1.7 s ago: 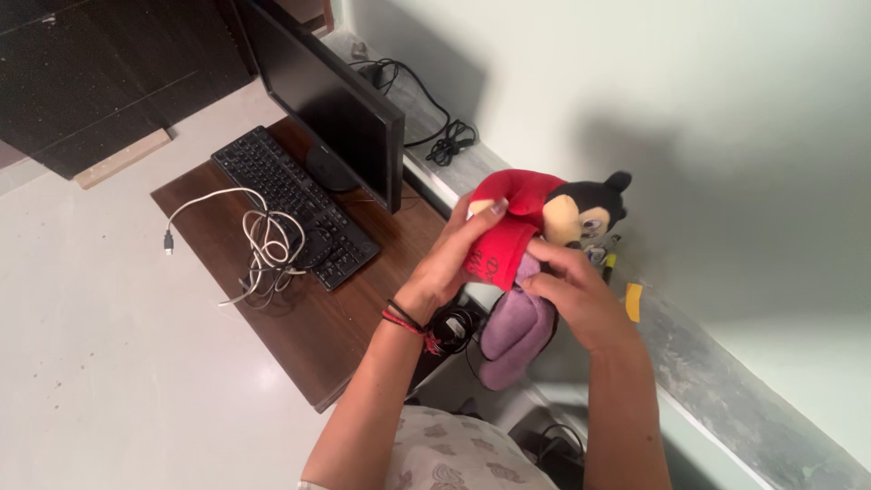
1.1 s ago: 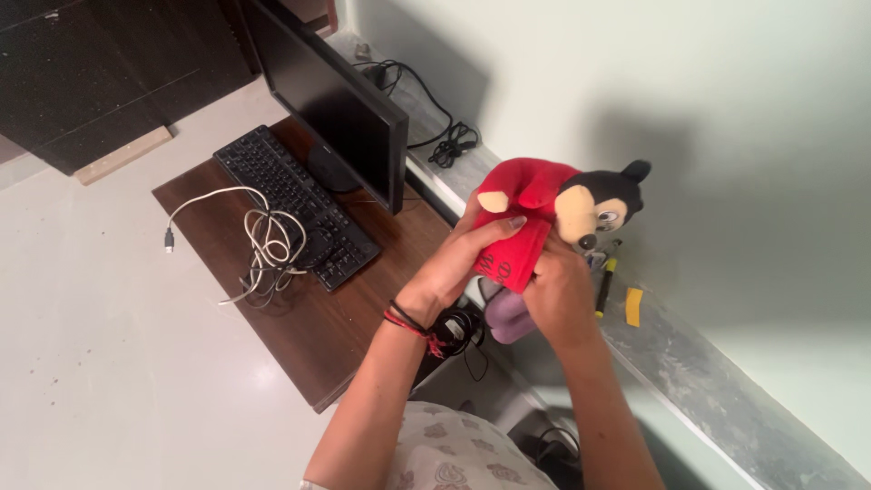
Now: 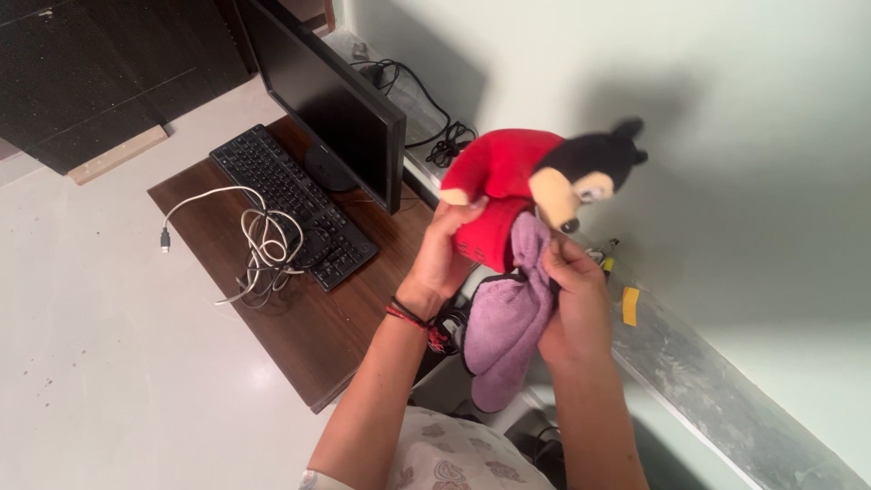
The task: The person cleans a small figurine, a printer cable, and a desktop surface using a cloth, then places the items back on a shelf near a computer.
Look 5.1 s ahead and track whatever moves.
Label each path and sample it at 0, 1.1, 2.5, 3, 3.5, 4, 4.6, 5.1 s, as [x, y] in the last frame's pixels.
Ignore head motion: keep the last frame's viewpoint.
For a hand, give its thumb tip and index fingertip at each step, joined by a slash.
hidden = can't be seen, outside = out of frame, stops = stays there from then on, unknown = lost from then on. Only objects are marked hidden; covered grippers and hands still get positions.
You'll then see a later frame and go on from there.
Mickey Mouse plush pen holder: [524, 188] [499, 185] [469, 207] [454, 227] [454, 258] [448, 262] [447, 258] [442, 253]
purple and grey cloth: [509, 320] [510, 310] [483, 348] [464, 311] [478, 300] [489, 289] [491, 291] [484, 296]
left hand: [478, 203]/[482, 171] [438, 196]/[479, 193] [427, 219]/[440, 211] [410, 228]/[433, 231] [414, 254]/[429, 264] [406, 278]/[420, 277] [416, 276]/[414, 264] [403, 275]/[394, 271]
right hand: [547, 245]/[532, 226] [534, 249]/[535, 226] [495, 269]/[483, 274] [478, 248]/[492, 225] [466, 247]/[480, 208] [457, 247]/[473, 213] [458, 245]/[476, 210] [457, 246]/[481, 215]

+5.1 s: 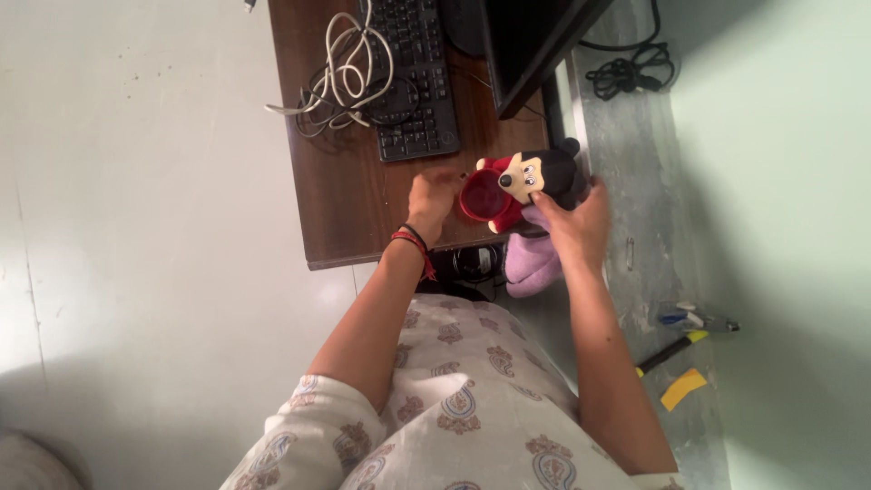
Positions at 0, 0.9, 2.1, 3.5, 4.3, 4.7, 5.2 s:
Mickey Mouse plush pen holder: [512, 186] [516, 159] stops
purple and grey cloth: [532, 261] [426, 199] [390, 182] [364, 176] stops
small metal stapler with white tips: [710, 320] [710, 320] [710, 320] [866, 291] outside outside [830, 281]
left hand: [459, 184]/[453, 175] [453, 152]/[458, 118] [379, 146]/[383, 131] [670, 223]/[682, 216] [706, 227]/[711, 193] [683, 224]/[705, 183] [640, 215]/[654, 181]
right hand: [533, 189]/[580, 172] [473, 126]/[459, 124] [417, 168]/[417, 151] [729, 256]/[744, 237] [776, 238]/[784, 225] [713, 221]/[705, 208] [650, 218]/[668, 169]

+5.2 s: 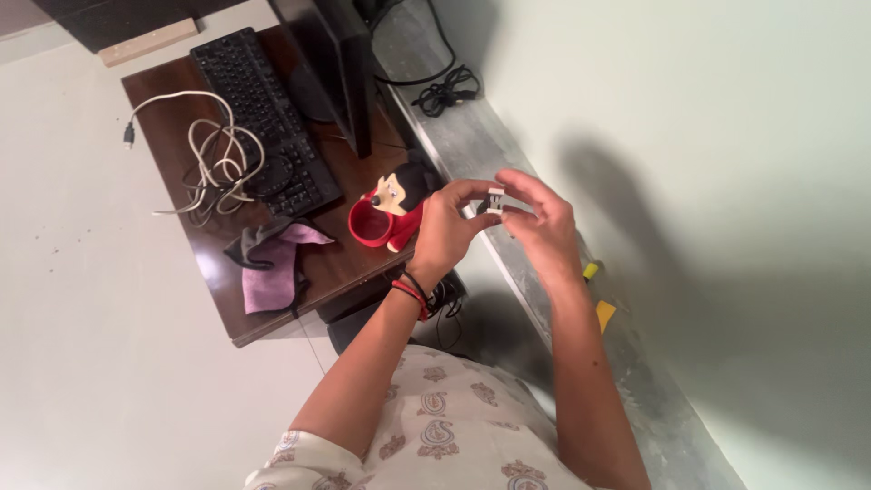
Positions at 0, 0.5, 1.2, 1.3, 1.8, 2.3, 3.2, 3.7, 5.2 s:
purple and grey cloth: [274, 263] [274, 263] [307, 268] [306, 268] [306, 252] [302, 231] [296, 194] [308, 204] [309, 212]
small metal stapler with white tips: [491, 203] [411, 198] [231, 226] [222, 230] [228, 234] [235, 221] [230, 197] [242, 202] [242, 234]
left hand: [499, 218]/[497, 188] [423, 207]/[417, 183] [217, 212]/[240, 204] [207, 211]/[231, 206] [210, 225]/[226, 222] [229, 215]/[223, 209] [234, 208]/[224, 189] [241, 212]/[237, 199] [226, 219]/[258, 212]
right hand: [507, 218]/[504, 175] [423, 205]/[418, 176] [308, 223]/[302, 201] [304, 231]/[300, 209] [283, 205]/[283, 210] [273, 210]/[265, 200] [263, 188]/[253, 192] [272, 175]/[274, 199] [299, 175]/[290, 186]

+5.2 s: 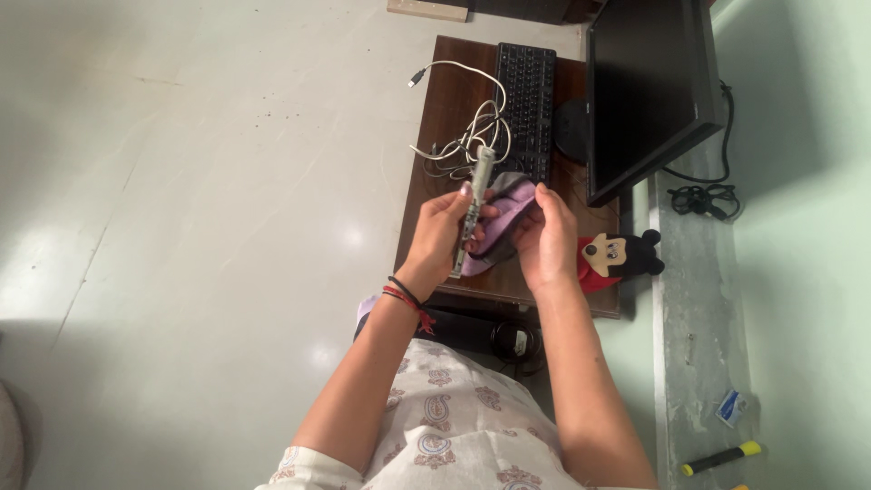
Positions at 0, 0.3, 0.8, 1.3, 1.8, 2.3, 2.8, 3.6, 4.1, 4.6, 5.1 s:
purple and grey cloth: [505, 218] [495, 225] [498, 232] [499, 237] [495, 235] [498, 244] [521, 234] [527, 212] [533, 215] [532, 205] [536, 216]
small metal stapler with white tips: [474, 207] [481, 209] [500, 202] [508, 211] [504, 209] [511, 215] [517, 220] [516, 216] [516, 227] [525, 209] [529, 220]
left hand: [466, 187]/[489, 196] [476, 189]/[494, 210] [494, 200]/[503, 223] [503, 212]/[510, 233] [495, 204]/[504, 227] [504, 215]/[510, 236] [498, 226]/[514, 218] [508, 240]/[496, 207] [512, 248]/[507, 217] [511, 238]/[503, 213] [519, 250]/[510, 222]
right hand: [547, 188]/[530, 192] [519, 194]/[516, 193] [515, 195]/[509, 187] [530, 195]/[515, 195] [508, 205]/[512, 187] [527, 200]/[528, 193] [570, 210]/[563, 207] [532, 201]/[550, 187] [553, 195]/[545, 200] [518, 203]/[538, 186] [564, 193]/[546, 203]

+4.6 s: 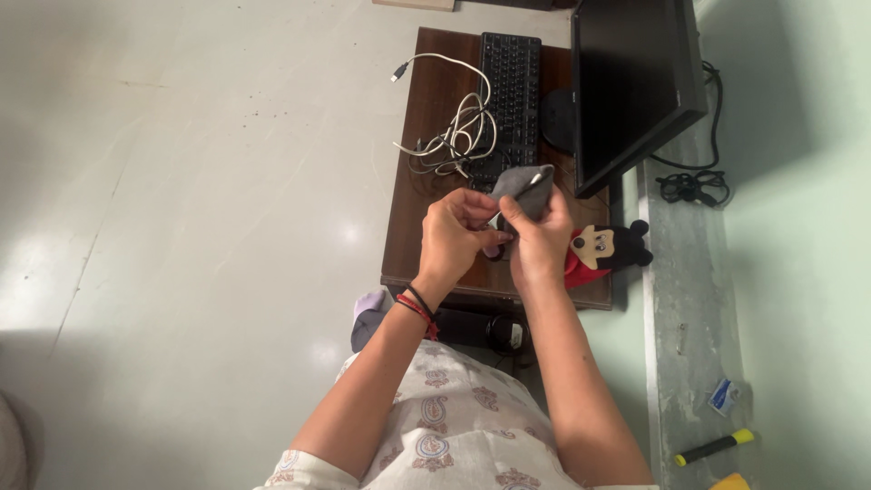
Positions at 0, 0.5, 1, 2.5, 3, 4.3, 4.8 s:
purple and grey cloth: [521, 197] [527, 208] [518, 219] [517, 230] [486, 273] [502, 261] [508, 271]
small metal stapler with white tips: [514, 201] [519, 212] [521, 213] [488, 219] [444, 195] [497, 204] [512, 218]
left hand: [502, 231]/[492, 207] [510, 243]/[501, 215] [505, 240]/[510, 212] [475, 209]/[489, 210] [433, 180]/[449, 178] [470, 202]/[490, 206] [492, 227]/[506, 236]
right hand: [507, 196]/[527, 178] [552, 183]/[536, 195] [567, 188]/[550, 183] [537, 185]/[544, 182] [463, 241]/[477, 226] [525, 198]/[522, 213] [555, 180]/[538, 209]

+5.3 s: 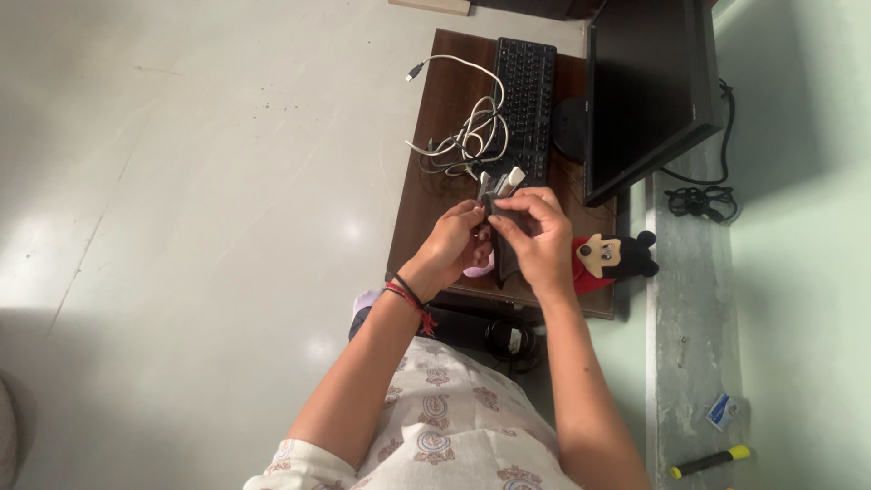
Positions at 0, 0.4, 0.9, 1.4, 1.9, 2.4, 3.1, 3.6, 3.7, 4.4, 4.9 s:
Mickey Mouse plush pen holder: [599, 259] [599, 259] [599, 259] [599, 259] [599, 259] [599, 259] [581, 254] [605, 245] [606, 244] [593, 243] [600, 242]
purple and grey cloth: [495, 248] [494, 247] [495, 250] [489, 251] [497, 245] [448, 234] stops
small metal stapler with white tips: [495, 195] [497, 210] [494, 196] [490, 195] [487, 200] [499, 215] [577, 241] [556, 251] [554, 252] [564, 259] [564, 271]
left hand: [479, 211]/[487, 215] [482, 216]/[483, 226] [487, 221]/[505, 209] [480, 220]/[496, 202] [467, 213]/[487, 198] [474, 222]/[490, 204] [542, 255]/[553, 247] [542, 254]/[556, 258] [543, 254]/[557, 256] [541, 257]/[555, 256] [528, 273]/[541, 261]
right hand: [491, 217]/[497, 206] [504, 207]/[515, 194] [509, 203]/[513, 193] [496, 207]/[500, 196] [537, 200]/[541, 192] [535, 208]/[515, 187] [575, 235]/[578, 218] [564, 257]/[563, 228] [560, 259]/[561, 230] [590, 254]/[579, 230] [612, 259]/[618, 239]

